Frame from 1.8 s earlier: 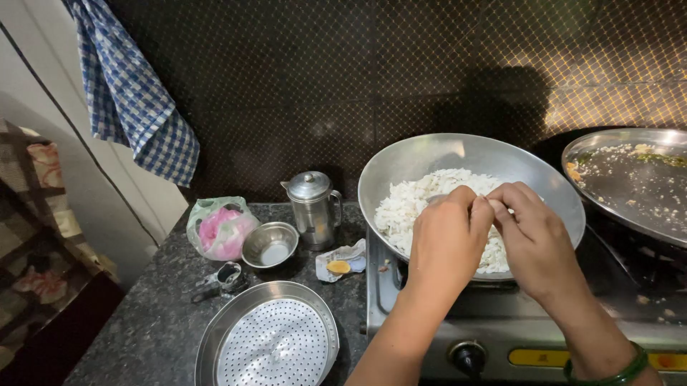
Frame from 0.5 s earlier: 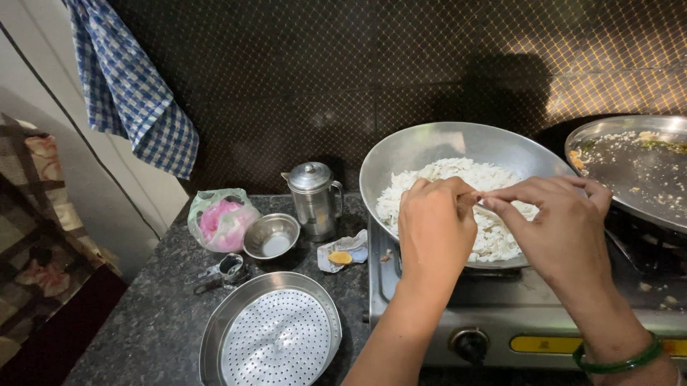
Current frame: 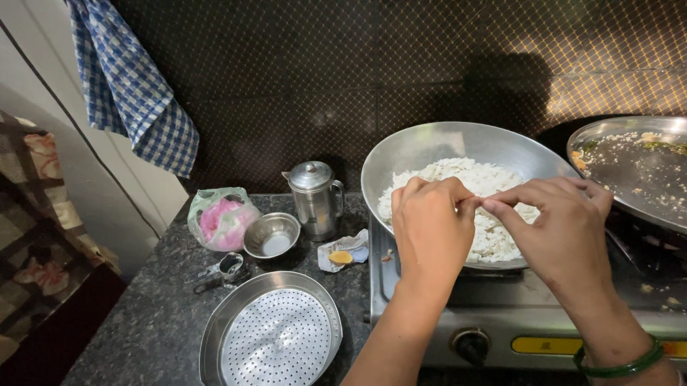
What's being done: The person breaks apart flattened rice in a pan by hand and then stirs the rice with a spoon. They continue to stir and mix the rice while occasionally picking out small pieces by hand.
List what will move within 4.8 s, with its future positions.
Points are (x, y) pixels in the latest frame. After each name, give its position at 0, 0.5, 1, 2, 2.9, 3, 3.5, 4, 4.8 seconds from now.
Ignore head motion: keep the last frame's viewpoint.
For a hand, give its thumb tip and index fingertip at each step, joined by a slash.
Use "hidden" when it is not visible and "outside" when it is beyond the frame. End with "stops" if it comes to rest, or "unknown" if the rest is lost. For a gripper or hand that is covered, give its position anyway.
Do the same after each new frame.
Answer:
steel serving spoon: hidden hidden hidden (494, 209) (523, 168) (524, 168) (502, 183) (533, 142) (461, 178)
white flattened rice: (459, 204) (459, 204) (459, 204) (459, 204) (484, 216) (483, 215) (478, 219) (478, 214) (453, 209)
left hand: (475, 198)/(467, 203) (460, 201)/(471, 196) (473, 197)/(464, 201) (475, 182)/(471, 184) (425, 168)/(438, 143) (425, 167)/(436, 145) (419, 169)/(428, 148) (417, 166)/(425, 148) (368, 142)/(379, 145)
right hand: (485, 205)/(496, 203) (484, 206)/(494, 203) (482, 208)/(496, 206) (508, 222)/(498, 203) (532, 169)/(516, 161) (521, 178)/(513, 173) (506, 182)/(524, 196) (550, 143)/(551, 139) (471, 166)/(454, 175)

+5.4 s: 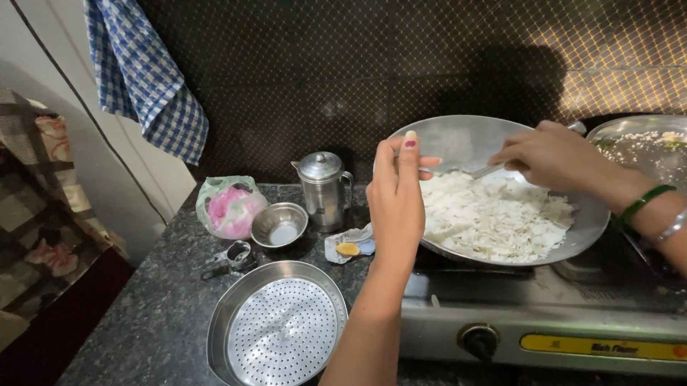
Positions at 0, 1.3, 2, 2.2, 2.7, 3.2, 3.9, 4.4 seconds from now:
steel serving spoon: (498, 166) (515, 166) (566, 156) (513, 143) (448, 186) (504, 132) (532, 137) (517, 211)
white flattened rice: (489, 218) (472, 213) (471, 212) (473, 212) (477, 218) (476, 215) (478, 217) (471, 220)
left hand: (410, 139)/(417, 145) (417, 148)/(414, 148) (416, 150)/(414, 147) (400, 150)/(405, 153) (361, 149)/(384, 150) (370, 146)/(394, 152) (384, 145)/(406, 150) (388, 146)/(408, 154)
right hand: (508, 168)/(493, 162) (517, 169)/(523, 186) (591, 160)/(588, 157) (536, 143)/(523, 143) (469, 175)/(439, 188) (524, 126)/(505, 129) (554, 137)/(530, 136) (528, 213)/(532, 216)

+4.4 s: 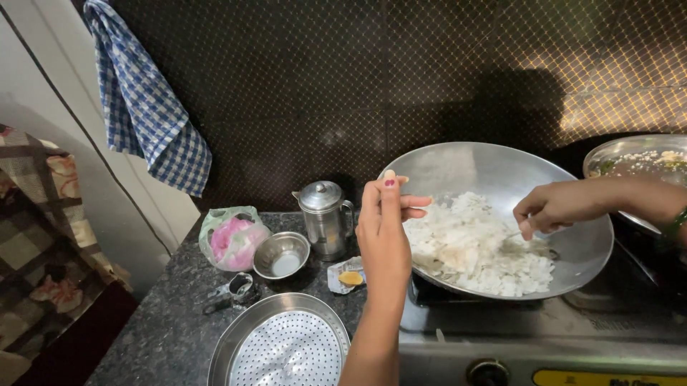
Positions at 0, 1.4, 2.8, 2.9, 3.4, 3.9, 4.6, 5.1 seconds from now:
steel serving spoon: (522, 233) (499, 244) (547, 206) (532, 231) (503, 200) (548, 200) (452, 177) (511, 176)
white flattened rice: (474, 246) (469, 235) (479, 232) (475, 232) (471, 232) (471, 230) (480, 239) (476, 240)
left hand: (387, 178)/(407, 183) (382, 174)/(402, 176) (382, 177)/(403, 180) (382, 177)/(401, 179) (379, 178)/(398, 180) (388, 178)/(403, 181) (361, 182)/(382, 184) (368, 179)/(386, 180)
right hand: (534, 236)/(538, 238) (507, 244)/(495, 242) (570, 204)/(561, 198) (547, 230)/(543, 218) (503, 198)/(513, 215) (561, 204)/(568, 197) (459, 178)/(440, 179) (546, 172)/(520, 178)

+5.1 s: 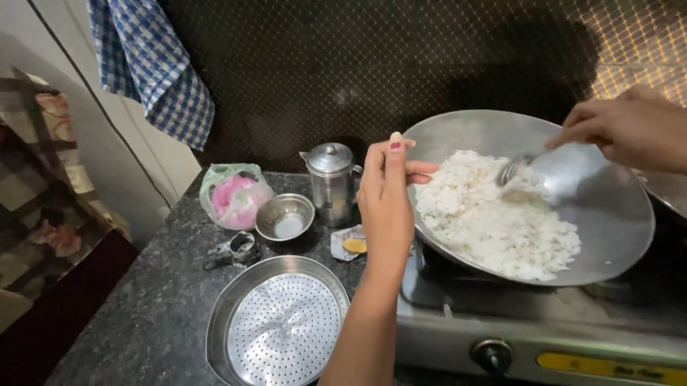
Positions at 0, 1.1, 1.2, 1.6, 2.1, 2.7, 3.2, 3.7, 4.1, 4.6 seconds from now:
steel serving spoon: (540, 152) (530, 167) (535, 163) (568, 146) (553, 184) (526, 183) (539, 202) (548, 139) (470, 162) (555, 155)
white flattened rice: (492, 218) (483, 205) (481, 204) (483, 203) (485, 209) (483, 212) (482, 211) (484, 211) (489, 222) (482, 221)
right hand: (581, 151)/(550, 156) (535, 171)/(530, 181) (550, 174)/(538, 170) (583, 159)/(578, 149) (557, 186)/(551, 179) (521, 178)/(527, 187) (554, 199)/(548, 195) (559, 139)/(564, 149) (480, 167)/(454, 167) (584, 163)/(560, 159)

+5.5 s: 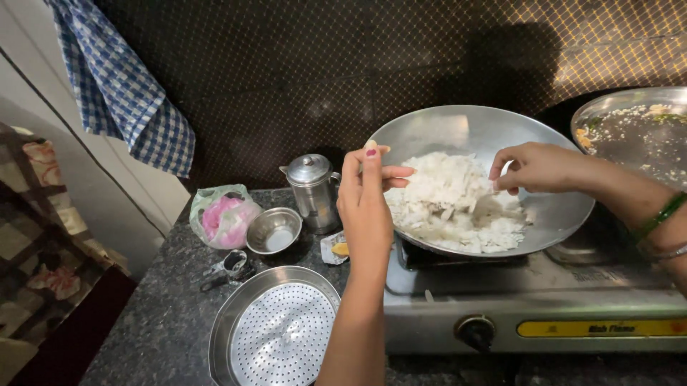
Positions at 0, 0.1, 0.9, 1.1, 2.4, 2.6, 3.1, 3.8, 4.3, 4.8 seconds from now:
steel serving spoon: (496, 188) (503, 177) (504, 164) (513, 164) (509, 180) (505, 170) (516, 169) (538, 160) (478, 139) (531, 170)
white flattened rice: (454, 205) (455, 201) (449, 195) (449, 195) (482, 196) (471, 197) (460, 202) (475, 201) (472, 198) (483, 203)
left hand: (368, 148)/(388, 152) (381, 150)/(393, 151) (490, 186)/(493, 145) (490, 177)/(500, 164) (416, 129)/(414, 134) (414, 132)/(403, 139) (408, 136)/(405, 140) (396, 157)/(401, 146) stops
right hand: (494, 188)/(494, 184) (507, 180)/(500, 176) (509, 168)/(508, 162) (511, 176)/(512, 168) (525, 166)/(508, 164) (520, 164)/(510, 158) (537, 158)/(539, 155) (552, 160)/(552, 157) (482, 147)/(478, 138) (551, 171)/(541, 171)

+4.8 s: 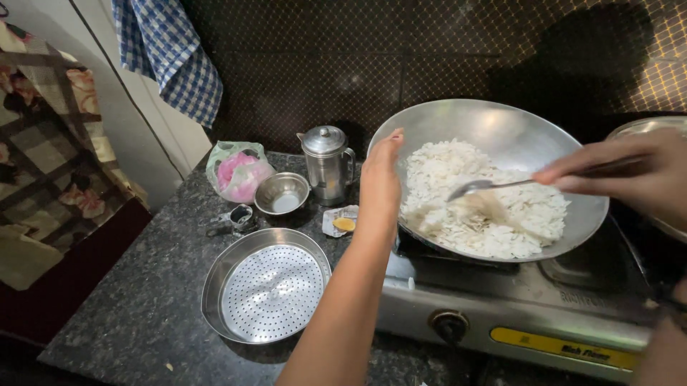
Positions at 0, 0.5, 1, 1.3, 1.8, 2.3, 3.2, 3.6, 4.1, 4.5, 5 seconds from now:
steel serving spoon: (535, 179) (504, 158) (510, 157) (505, 178) (562, 155) (501, 187) (503, 174) (549, 159) (496, 180) (510, 183) (494, 148)
white flattened rice: (479, 204) (472, 199) (473, 200) (472, 199) (477, 198) (472, 199) (464, 201) (468, 199) (450, 198) (457, 197) (462, 201)
left hand: (393, 141)/(405, 130) (394, 143)/(404, 129) (397, 143)/(408, 131) (400, 142)/(410, 129) (398, 145)/(412, 131) (398, 143)/(412, 128) (386, 143)/(402, 128) (381, 145)/(399, 130) (377, 144)/(396, 131) (379, 140)/(401, 128) (390, 144)/(410, 129)
right hand: (555, 184)/(545, 182) (516, 165)/(519, 157) (523, 154)/(523, 151) (526, 171)/(524, 165) (577, 152)/(577, 151) (519, 183)/(516, 171) (520, 172)/(517, 163) (559, 168)/(560, 160) (509, 180)/(513, 171) (519, 193)/(524, 180) (499, 151)/(501, 142)

